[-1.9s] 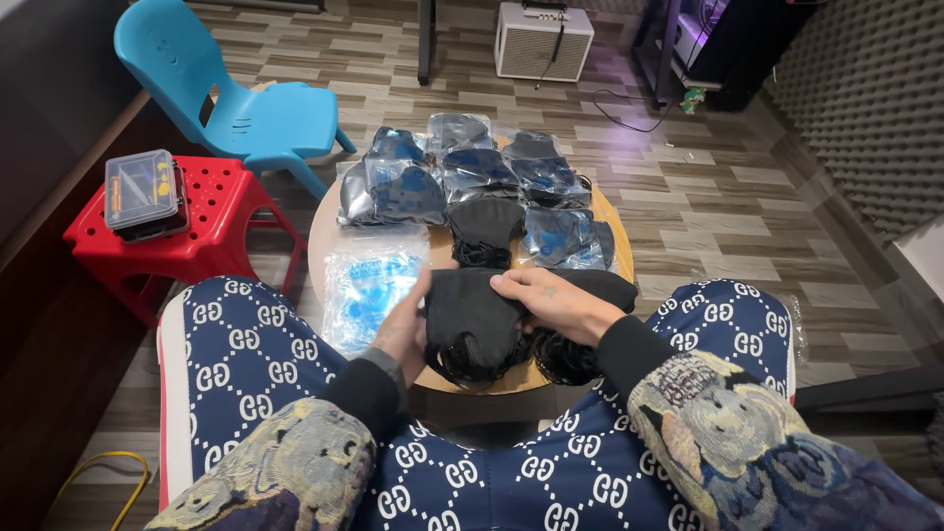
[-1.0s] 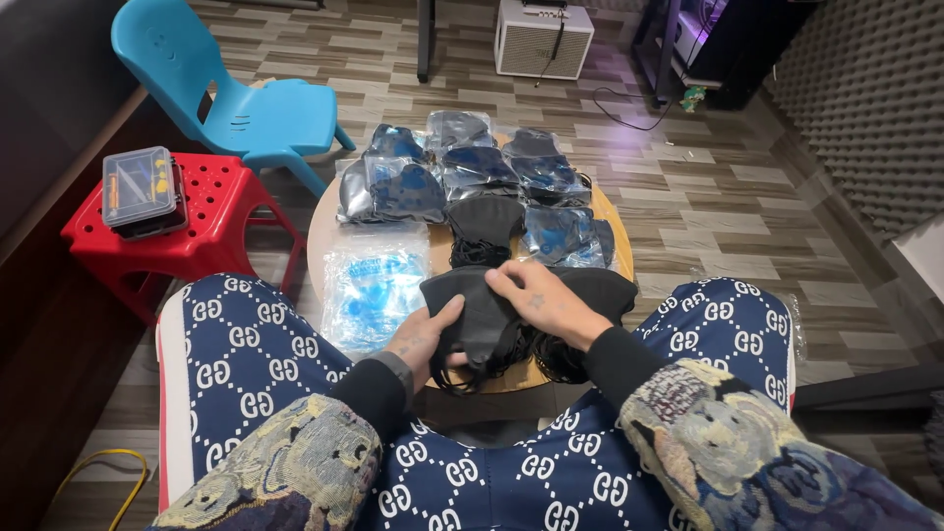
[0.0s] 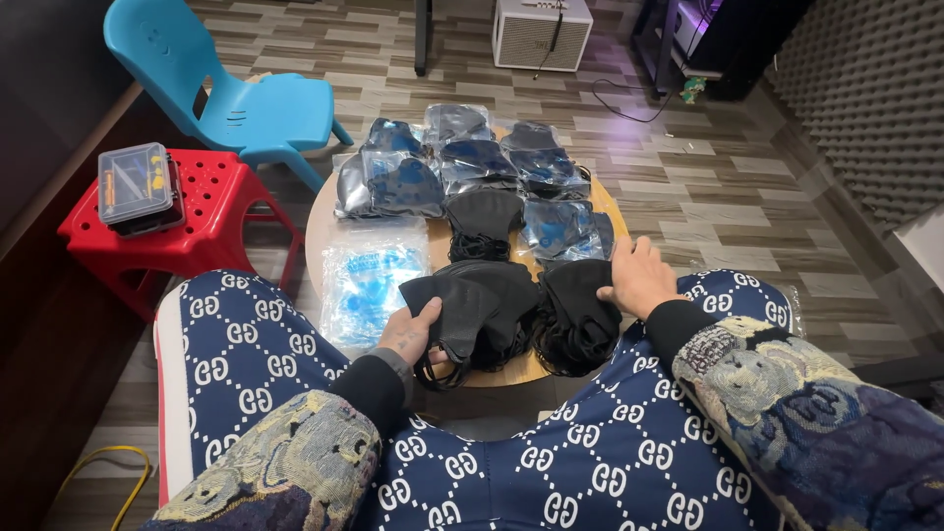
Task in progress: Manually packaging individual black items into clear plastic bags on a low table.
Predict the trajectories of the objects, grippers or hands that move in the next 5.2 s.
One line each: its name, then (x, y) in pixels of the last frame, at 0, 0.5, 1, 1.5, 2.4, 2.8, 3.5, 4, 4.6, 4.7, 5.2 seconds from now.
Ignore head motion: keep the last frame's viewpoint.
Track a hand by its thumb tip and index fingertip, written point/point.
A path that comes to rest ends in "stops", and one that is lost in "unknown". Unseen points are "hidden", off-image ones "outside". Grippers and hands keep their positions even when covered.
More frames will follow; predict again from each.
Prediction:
bunch of black face masks: (451, 308) (452, 309) (450, 311) (466, 315) (473, 314) (473, 311) (450, 306) (450, 308) (444, 303) (436, 299) (454, 314)
black face mask: (578, 298) (580, 277) (474, 303) (470, 306) (469, 313) (468, 311) hidden hidden hidden hidden hidden
black face mask: hidden hidden (591, 288) (591, 288) (591, 288) (591, 288) (591, 288) (572, 300) (499, 316) (474, 316) (466, 308)
left hand: (441, 295)/(430, 309) (441, 296)/(431, 311) (457, 295)/(449, 305) (429, 244)/(451, 285) (419, 258)/(446, 254) (440, 252)/(457, 271) (439, 285)/(429, 297) (439, 285)/(427, 295) (442, 284)/(432, 295) (446, 286)/(437, 295) (461, 288)/(457, 296)
right hand: (600, 291)/(623, 262) (599, 243)/(595, 245) (498, 286)/(506, 278) (500, 289)/(510, 282) (489, 274)/(488, 300) (491, 272)/(489, 291) (589, 294)/(607, 264) (599, 277)/(609, 268) (522, 284)/(514, 291) (501, 287)/(495, 290) (490, 284)/(497, 284)

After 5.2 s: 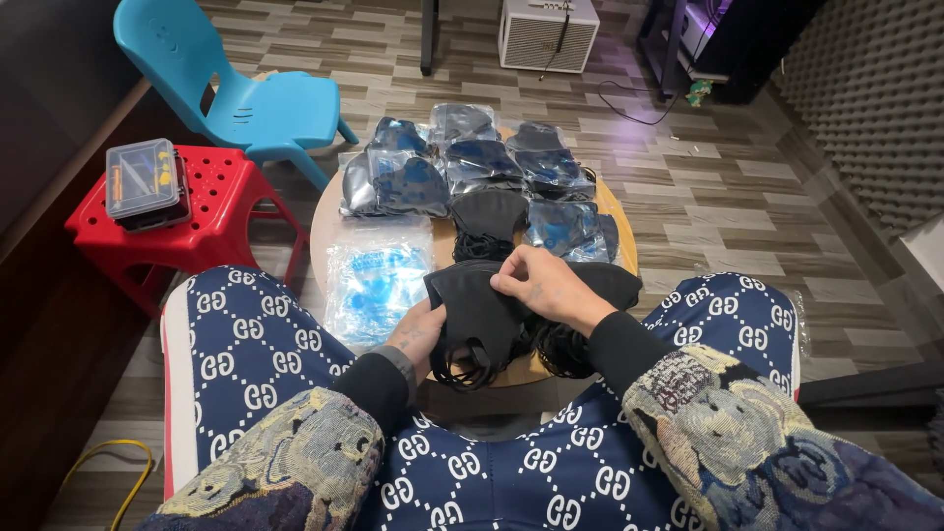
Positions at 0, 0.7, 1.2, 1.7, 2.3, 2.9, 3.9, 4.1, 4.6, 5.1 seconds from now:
bunch of black face masks: (460, 313) (480, 311) (479, 313) (480, 308) (467, 306) (466, 307) (466, 314) (469, 314) (475, 311) (478, 311)
black face mask: (606, 286) (606, 286) (606, 286) (606, 286) (606, 286) (587, 299) (477, 303) stops
left hand: (468, 287)/(463, 294) (433, 256)/(454, 259) (428, 261)/(450, 256) (470, 281)/(464, 294) (457, 288)/(451, 298) (456, 289)/(447, 297) (459, 289)/(452, 294) (466, 286)/(459, 293) (447, 270)/(450, 290) (423, 255)/(449, 248)
right hand: (496, 283)/(504, 283) (500, 269)/(500, 297) (493, 267)/(491, 296) (500, 266)/(505, 285) (592, 305)/(610, 268) (612, 279)/(621, 270) (495, 284)/(501, 280) (501, 288)/(507, 282) (498, 275)/(505, 287) (499, 274)/(497, 302)

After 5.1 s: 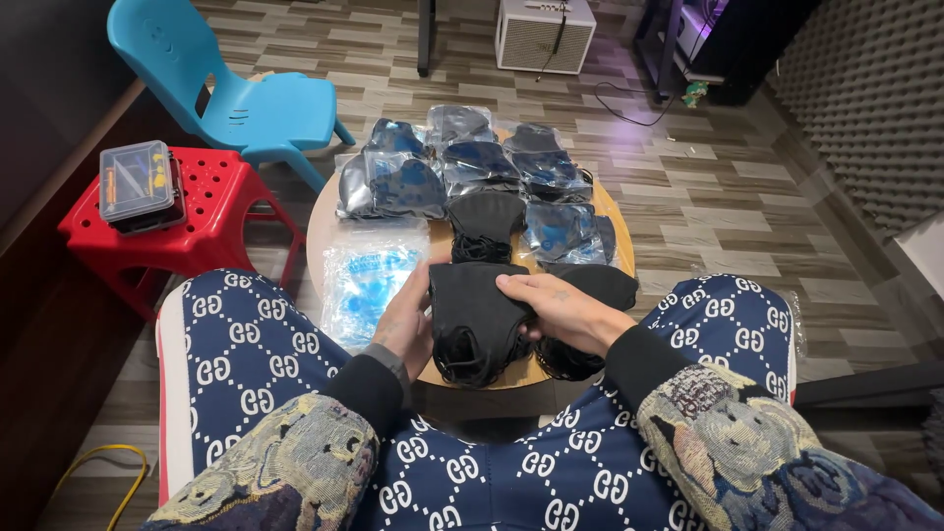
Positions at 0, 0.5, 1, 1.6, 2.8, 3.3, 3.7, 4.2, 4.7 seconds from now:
black face mask: (599, 288) (599, 288) (599, 288) (599, 288) (603, 294) (482, 309) (485, 314) stops
left hand: (422, 258)/(447, 251) (430, 254)/(448, 269) (446, 294)/(435, 302) (444, 295)/(432, 302) (448, 296)/(435, 303) (467, 298)/(451, 298) (445, 255)/(457, 285) (437, 262)/(451, 268) (425, 262)/(451, 257)
right hand: (498, 276)/(495, 305) (501, 272)/(499, 296) (569, 282)/(575, 278) (594, 304)/(613, 266) (596, 253)/(591, 260) (500, 289)/(506, 287) (506, 289)/(513, 288) (497, 272)/(503, 300) (491, 269)/(491, 300)

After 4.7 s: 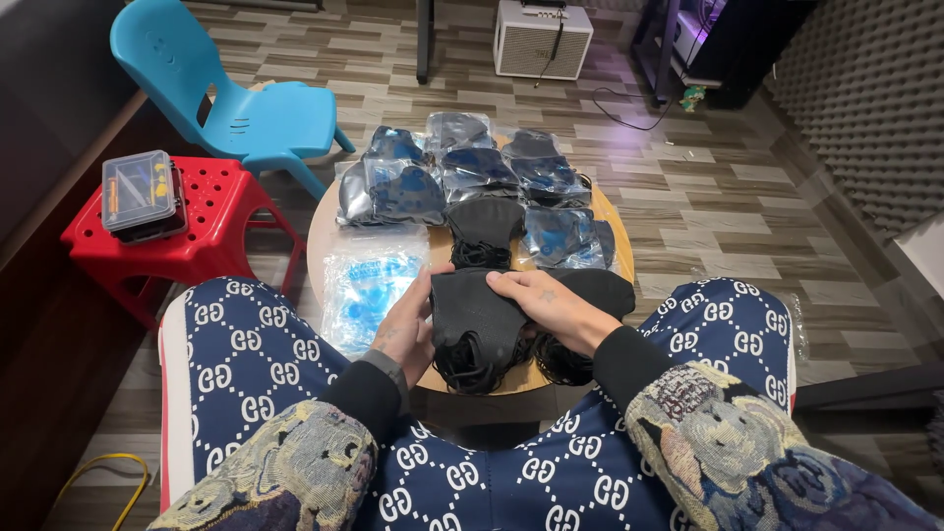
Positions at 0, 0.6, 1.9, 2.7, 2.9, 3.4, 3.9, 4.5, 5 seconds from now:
bunch of black face masks: (476, 320) (470, 318) (461, 317) (466, 317) (471, 318) (479, 320) (483, 323) (491, 333) (516, 310)
black face mask: (597, 294) (597, 294) (578, 297) (475, 308) (479, 311) (479, 320) (482, 323) hidden hidden
left hand: (424, 266)/(450, 261) (452, 299)/(445, 310) (448, 299)/(434, 308) (466, 288)/(459, 301) (439, 258)/(453, 291) (434, 267)/(448, 284) (432, 273)/(455, 268) (468, 308)/(460, 299) (429, 289)/(416, 289)
right hand: (489, 272)/(490, 303) (517, 275)/(525, 287) (602, 260)/(599, 261) (501, 293)/(512, 295) (502, 293)/(513, 290) (498, 280)/(499, 306) (497, 285)/(496, 314) (500, 284)/(508, 303) (508, 295)/(521, 298)

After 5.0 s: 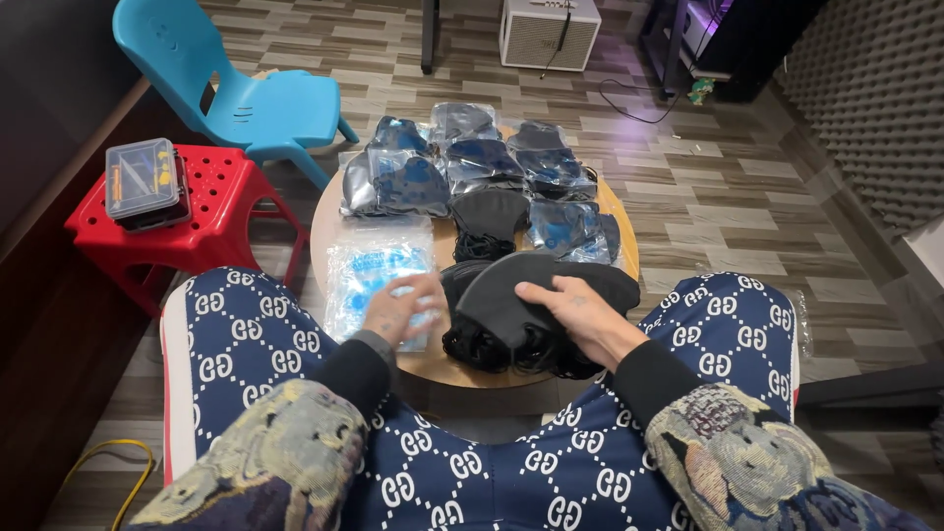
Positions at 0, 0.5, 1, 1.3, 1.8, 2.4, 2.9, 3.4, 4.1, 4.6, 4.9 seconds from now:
bunch of black face masks: (519, 302) (526, 304) (526, 303) (526, 304) (541, 264) (552, 275) (547, 271) (542, 298) (533, 306) (512, 305) (499, 297)
clear plastic bag with blue print: (378, 283) (378, 283) (384, 284) (384, 275) (429, 239) (478, 311) (474, 318) (475, 326) (472, 331) (470, 313) (468, 299)
left hand: (432, 280)/(419, 281) (371, 289)/(356, 284) (337, 274)/(317, 266) (365, 251)/(339, 259) (405, 213)/(393, 208) (473, 298)/(463, 290) (478, 299)/(469, 287) (500, 293)/(494, 279) (505, 292)/(499, 285) (468, 258)/(442, 236) (474, 301)/(461, 294)
right hand: (511, 287)/(524, 291) (523, 285)/(536, 290) (525, 284)/(539, 289) (522, 286)/(539, 287) (547, 248)/(551, 251) (547, 265)/(548, 253) (547, 255)/(548, 250) (529, 299)/(531, 289) (532, 315)/(527, 313) (528, 307)/(524, 310) (523, 293)/(522, 295)

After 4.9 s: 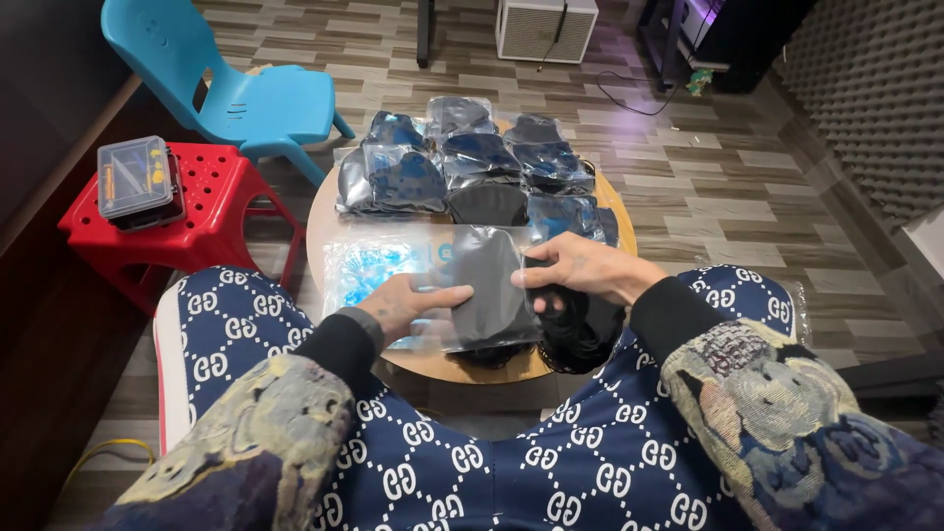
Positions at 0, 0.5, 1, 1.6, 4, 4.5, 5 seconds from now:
bunch of black face masks: (497, 288) (487, 288) (470, 281) (491, 250) hidden hidden hidden
clear plastic bag with blue print: (465, 289) (477, 290) (473, 282) (491, 250) hidden hidden hidden
left hand: (472, 292)/(460, 285) (485, 296)/(464, 293) (469, 280)/(448, 281) (492, 240)/(468, 251) (442, 282)/(439, 285) (441, 280)/(439, 283) (426, 272)/(418, 301)
right hand: (521, 283)/(520, 285) (510, 290)/(519, 299) (541, 261)/(544, 262) (501, 278)/(508, 288) unknown

